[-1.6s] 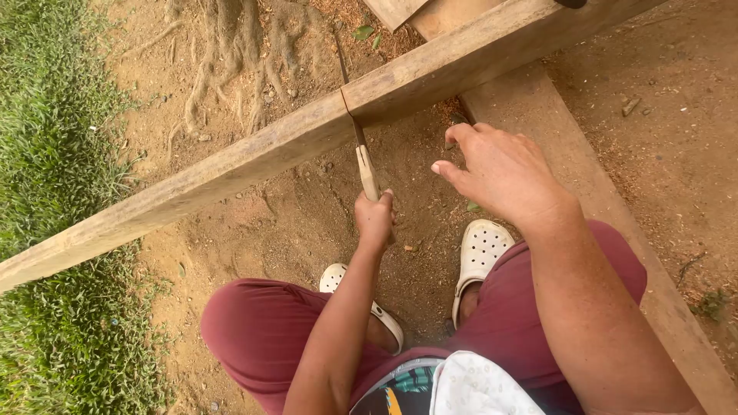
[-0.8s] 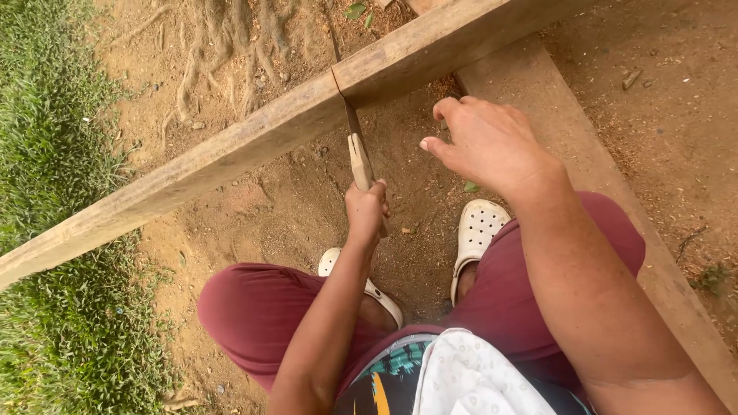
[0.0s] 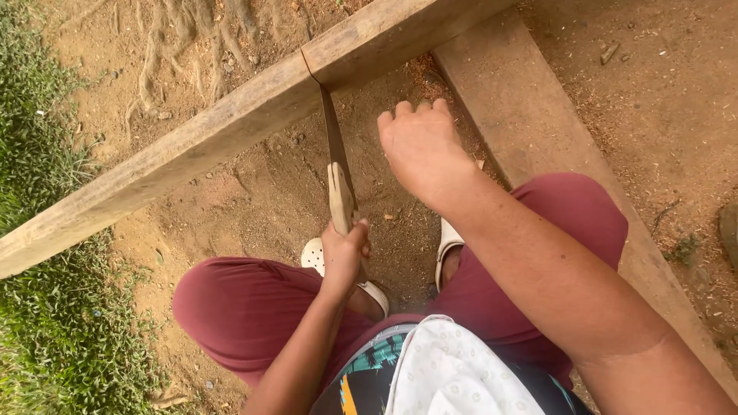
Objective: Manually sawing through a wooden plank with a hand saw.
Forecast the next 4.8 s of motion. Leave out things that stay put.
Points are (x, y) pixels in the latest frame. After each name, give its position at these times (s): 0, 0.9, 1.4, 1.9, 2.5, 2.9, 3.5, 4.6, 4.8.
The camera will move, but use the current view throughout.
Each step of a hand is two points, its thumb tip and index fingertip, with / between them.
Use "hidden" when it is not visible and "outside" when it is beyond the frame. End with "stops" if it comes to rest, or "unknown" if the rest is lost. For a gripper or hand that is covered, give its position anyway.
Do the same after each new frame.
hand saw with wooden handle: (337, 165) (336, 152) (347, 198) (335, 139) (336, 113) (355, 145) (372, 181) (378, 157) (371, 165)
left hand: (365, 218)/(359, 220) (367, 204)/(363, 206) (378, 246)/(372, 249) (372, 198)/(368, 200) (374, 162)/(370, 164) (388, 203)/(381, 209) (411, 237)/(401, 238) (277, 183)/(292, 177) (195, 177)/(212, 170)
right hand: (403, 162)/(405, 126) (370, 164)/(376, 128) (370, 164)/(377, 132) (374, 166)/(368, 116) (370, 146)/(361, 66) (551, 67)/(576, 66) (556, 119)/(580, 89) (397, 209)/(409, 202) (407, 232)/(418, 228)

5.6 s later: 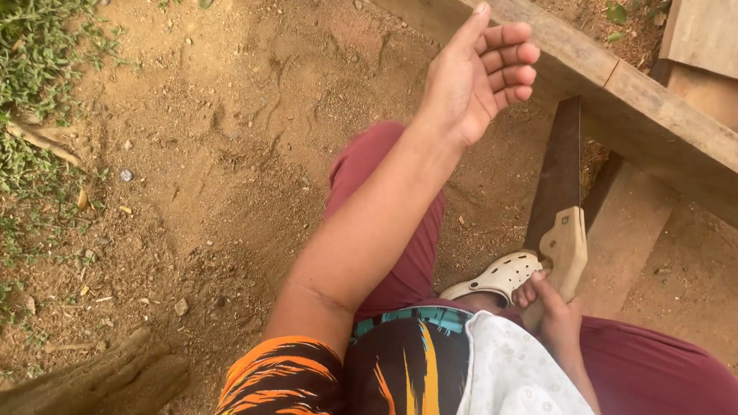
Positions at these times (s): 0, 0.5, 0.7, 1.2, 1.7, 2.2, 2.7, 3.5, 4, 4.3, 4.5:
hand saw with wooden handle: (560, 211) (572, 135) (553, 215) (575, 159) (577, 177) (561, 210) (582, 151) (575, 152) (559, 203) (558, 239) (557, 211)
left hand: (482, 8)/(521, 33) (519, 19)/(548, 38) (515, 18)/(547, 45) (480, 9)/(639, 52) (510, 16)/(656, 48) (585, 118)/(593, 101) (583, 106)/(557, 139) (538, 152)/(540, 145) (524, 161)/(527, 162) (511, 168)/(516, 167) (514, 165)/(518, 166)
right hand: (536, 269)/(537, 267) (546, 181)/(550, 183) (526, 273)/(530, 272) (550, 184)/(552, 185) (551, 216)/(552, 216) (535, 271)/(537, 271) (548, 200)/(551, 202) (541, 206)/(547, 206) (526, 266)/(528, 268) (524, 300)/(526, 304) (531, 270)/(532, 271)

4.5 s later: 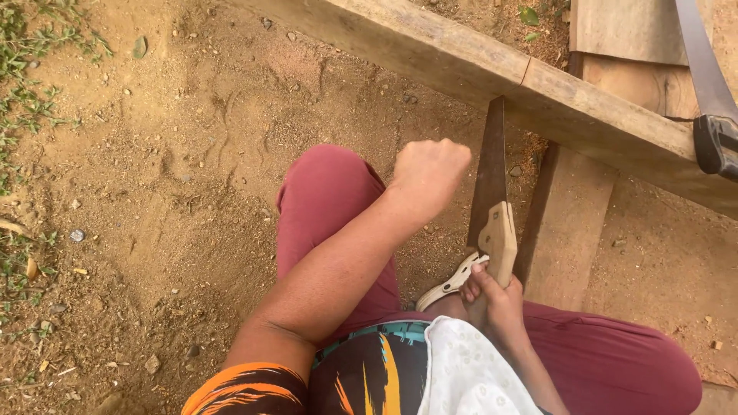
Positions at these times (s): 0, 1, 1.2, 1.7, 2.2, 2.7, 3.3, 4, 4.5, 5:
hand saw with wooden handle: (494, 206) (509, 104) (504, 127) (492, 133) (483, 216) (500, 153) (501, 122) (493, 144) (477, 218) (481, 212)
left hand: (444, 169)/(448, 170) (445, 184)/(447, 177) (448, 176)/(449, 173) (451, 183)/(453, 178) (451, 187)/(455, 184) (450, 200)/(453, 190) (449, 205)/(446, 194) (451, 204)/(453, 189) (454, 202)/(459, 191) (443, 205)/(444, 195)
right hand: (478, 266)/(480, 266) (490, 154)/(492, 157) (485, 177)/(487, 178) (476, 186)/(479, 188) (471, 285)/(474, 284) (478, 204)/(480, 212) (482, 169)/(483, 171) (477, 191)/(477, 200) (463, 276)/(465, 287) (468, 272)/(468, 278)

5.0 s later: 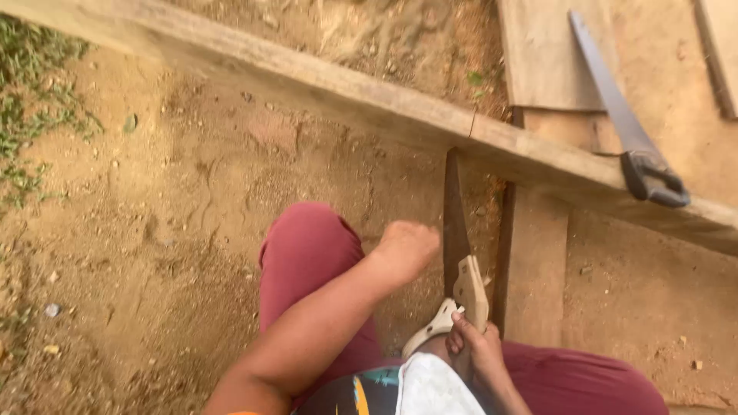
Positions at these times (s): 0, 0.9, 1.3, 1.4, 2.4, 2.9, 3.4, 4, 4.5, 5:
hand saw with wooden handle: (461, 258) (457, 243) (461, 217) (463, 245) (469, 214) (465, 259) (467, 227) (464, 188) (458, 207) (452, 251)
left hand: (424, 256)/(424, 246) (423, 268)/(413, 258) (421, 262)/(415, 247) (428, 249)/(425, 226) (437, 271)/(432, 253) (441, 273)/(437, 250) (434, 271)/(427, 254) (426, 271)/(423, 254) (424, 280)/(424, 264) (422, 274)/(432, 261)
right hand: (457, 318)/(458, 325) (448, 291)/(465, 273) (443, 266)/(444, 274) (448, 300)/(451, 312) (450, 258)/(448, 264) (447, 316)/(450, 327) (445, 276)/(445, 285) (444, 230)/(440, 233) (441, 251)/(440, 255) (439, 305)/(440, 312)

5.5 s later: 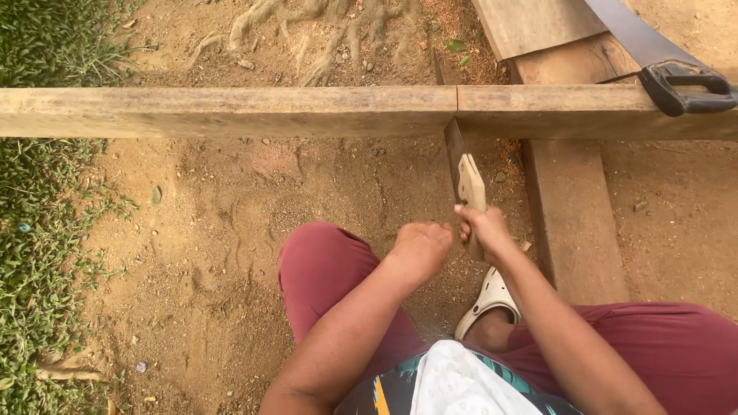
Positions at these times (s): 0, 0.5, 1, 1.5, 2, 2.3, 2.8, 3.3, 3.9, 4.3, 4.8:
hand saw with wooden handle: (462, 159) (458, 168) (449, 154) (420, 153) (428, 150) (427, 212) (428, 164) (435, 129) (437, 144) (435, 188) (435, 138)
left hand: (434, 253)/(436, 239) (438, 250)/(440, 238) (461, 215)/(439, 216) (435, 197)/(426, 202) (435, 202)/(423, 203) (441, 268)/(427, 268) (433, 222)/(423, 223) (439, 178)/(429, 178) (442, 202)/(434, 201) (439, 249)/(431, 245) (438, 198)/(432, 193)
right hand: (459, 209)/(461, 216) (454, 217)/(460, 227) (469, 191)/(449, 209) (478, 153)/(465, 145) (539, 133)/(541, 116) (558, 130)/(566, 109) (561, 139)/(571, 111) stops

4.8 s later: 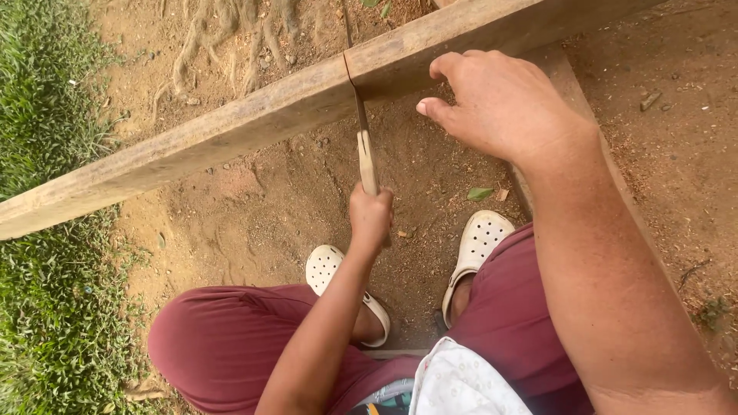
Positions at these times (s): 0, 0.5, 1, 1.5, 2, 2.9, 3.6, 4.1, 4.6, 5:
hand saw with wooden handle: (363, 133) (357, 112) (368, 146) (379, 185) (358, 121) (371, 171) (370, 156) (377, 183) (368, 142) (355, 122)
left hand: (390, 192)/(385, 187) (381, 165)/(375, 166) (393, 205)/(384, 199) (402, 250)/(394, 250) (385, 178)/(380, 176) (394, 226)/(385, 224) (395, 211)/(388, 209) (399, 239)/(390, 240) (394, 201)/(389, 198) (379, 179)/(368, 170)
right hand: (428, 107)/(444, 67) (426, 105)/(441, 64) (423, 112)/(437, 68) (425, 118)/(440, 78) (422, 121)/(438, 78) (424, 120)/(440, 74) (422, 124)/(437, 78) (424, 126)/(439, 83) (427, 126)/(444, 86) (417, 124)/(435, 81)

